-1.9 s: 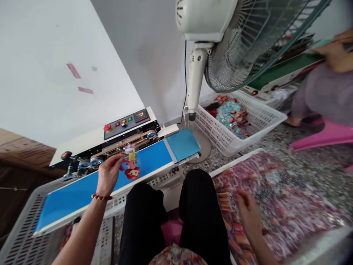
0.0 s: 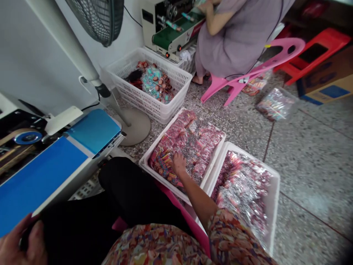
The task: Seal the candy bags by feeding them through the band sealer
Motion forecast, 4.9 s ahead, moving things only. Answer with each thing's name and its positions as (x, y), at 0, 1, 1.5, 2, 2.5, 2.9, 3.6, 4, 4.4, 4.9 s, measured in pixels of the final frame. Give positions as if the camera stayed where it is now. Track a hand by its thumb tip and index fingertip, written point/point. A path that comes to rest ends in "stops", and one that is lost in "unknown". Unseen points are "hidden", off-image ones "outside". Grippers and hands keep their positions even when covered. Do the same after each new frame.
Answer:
stack of cartoon candy bags: (172, 160) (171, 159) (173, 156) (123, 145) (75, 129) (73, 126) (77, 128) (81, 129) (78, 127) (91, 123)
right hand: (171, 161)/(174, 157) (171, 161)/(173, 158) (178, 157)/(176, 154) (121, 143)/(116, 131) (72, 133)/(74, 122) (70, 128)/(74, 117) (72, 132)/(78, 113) (74, 133)/(79, 118) (65, 125)/(74, 118) (79, 119)/(86, 115)

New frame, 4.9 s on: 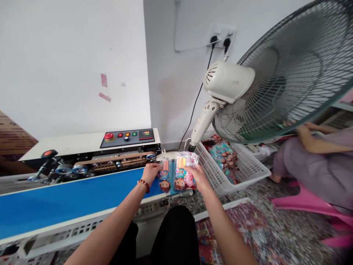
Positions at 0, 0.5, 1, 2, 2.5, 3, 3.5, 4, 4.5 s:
stack of cartoon candy bags: (185, 172) (182, 172) (179, 173) (180, 173) (176, 173) (184, 173) (176, 172) stops
blue candy bag with orange sweets: (165, 177) (155, 173) (112, 183) (112, 183) hidden hidden hidden hidden hidden
blue candy bag with yellow sweets: hidden hidden (172, 175) (162, 173) (127, 178) (127, 178) (127, 178) hidden hidden
blue candy bag with pink sweets: hidden hidden hidden hidden (171, 175) (148, 177) (126, 178) stops
left hand: (165, 166)/(162, 170) (151, 165)/(149, 170) (165, 167)/(166, 171) (155, 165)/(157, 167) (151, 167)/(151, 170) unknown
right hand: (184, 167)/(184, 163) (179, 168)/(180, 164) (175, 169)/(175, 164) (178, 168)/(179, 164) (173, 168)/(174, 165) (179, 167)/(179, 165) (170, 168)/(171, 167) (173, 168)/(173, 166) (172, 167)/(174, 165)

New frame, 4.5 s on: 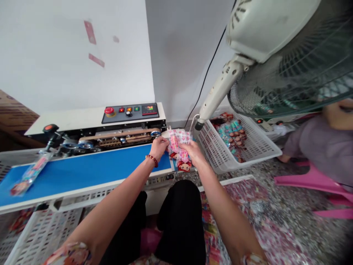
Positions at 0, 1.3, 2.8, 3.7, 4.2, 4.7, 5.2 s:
stack of cartoon candy bags: (183, 151) (183, 154) (188, 150) (182, 155) (178, 152) (185, 154) (177, 156)
pink candy bag with red-haired doll: (173, 146) (95, 163) hidden hidden hidden hidden hidden
pink candy bag with red-haired doll: hidden (171, 143) (45, 168) hidden hidden hidden hidden
pink candy bag with red-haired doll: hidden hidden (177, 138) (149, 153) (104, 161) stops
pink candy bag with red-haired doll: hidden hidden hidden hidden (174, 153) (161, 150) (133, 161)
left hand: (169, 142)/(167, 143) (166, 141)/(165, 143) (167, 138)/(170, 138) (144, 145)/(143, 145) (169, 143)/(170, 146) (154, 144)/(155, 145) (127, 152)/(128, 155)

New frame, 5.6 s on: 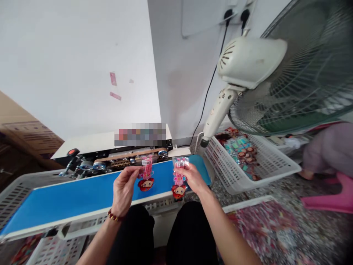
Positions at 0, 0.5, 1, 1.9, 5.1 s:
stack of cartoon candy bags: (179, 178) (188, 169) (193, 170) hidden hidden
pink candy bag with red-haired doll: (146, 174) (174, 167) (180, 168) (177, 167) hidden
left hand: (141, 170)/(140, 168) (172, 160)/(169, 156) (185, 166)/(180, 164) (178, 159)/(172, 163) unknown
right hand: (175, 167)/(176, 165) (183, 159)/(184, 157) (186, 159)/(187, 159) unknown

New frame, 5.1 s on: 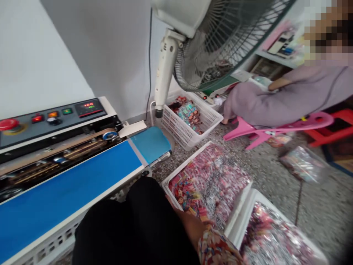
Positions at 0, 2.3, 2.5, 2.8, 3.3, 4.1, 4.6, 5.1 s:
stack of pink cartoon candy bags: hidden (176, 185) (178, 184) (190, 173) (161, 148) (150, 136) (148, 141) (147, 143)

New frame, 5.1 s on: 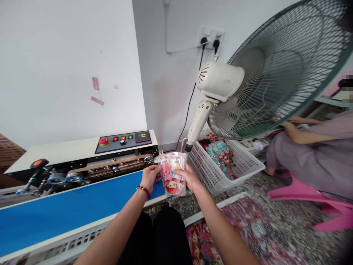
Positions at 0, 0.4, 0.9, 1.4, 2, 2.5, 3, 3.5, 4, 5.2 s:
stack of pink cartoon candy bags: (174, 174) (176, 174) (170, 174) (175, 174) (172, 176) (176, 175) (176, 176) (185, 174) (184, 175) (177, 171)
pink candy bag with red-haired doll: hidden (159, 174) (122, 184) (122, 184) (122, 184) hidden hidden hidden hidden hidden
pink candy bag with red-haired doll: hidden hidden hidden (159, 175) (108, 190) (108, 190) (108, 190) hidden hidden hidden
pink candy bag with red-haired doll: hidden hidden hidden hidden hidden (163, 175) (154, 166) (162, 165) (157, 176) (36, 213)
candy bag with yellow sweets and red-haired doll: hidden hidden hidden hidden hidden hidden hidden (184, 176) (184, 176) (166, 177)
left hand: (165, 164)/(161, 168) (157, 163)/(153, 167) (154, 172)/(153, 174) (149, 167)/(151, 171) (162, 164)/(163, 167) (161, 162)/(161, 164) (155, 157)/(158, 159) (157, 158)/(158, 160) (153, 165)/(152, 167) (164, 164)/(161, 168)
right hand: (174, 171)/(176, 164) (174, 171)/(176, 164) (167, 171)/(169, 164) (171, 170)/(173, 164) (168, 171)/(170, 165) (172, 169)/(174, 164) (175, 167)/(177, 163) (184, 167)/(186, 163) (184, 168)/(185, 163) (174, 163)/(174, 161)

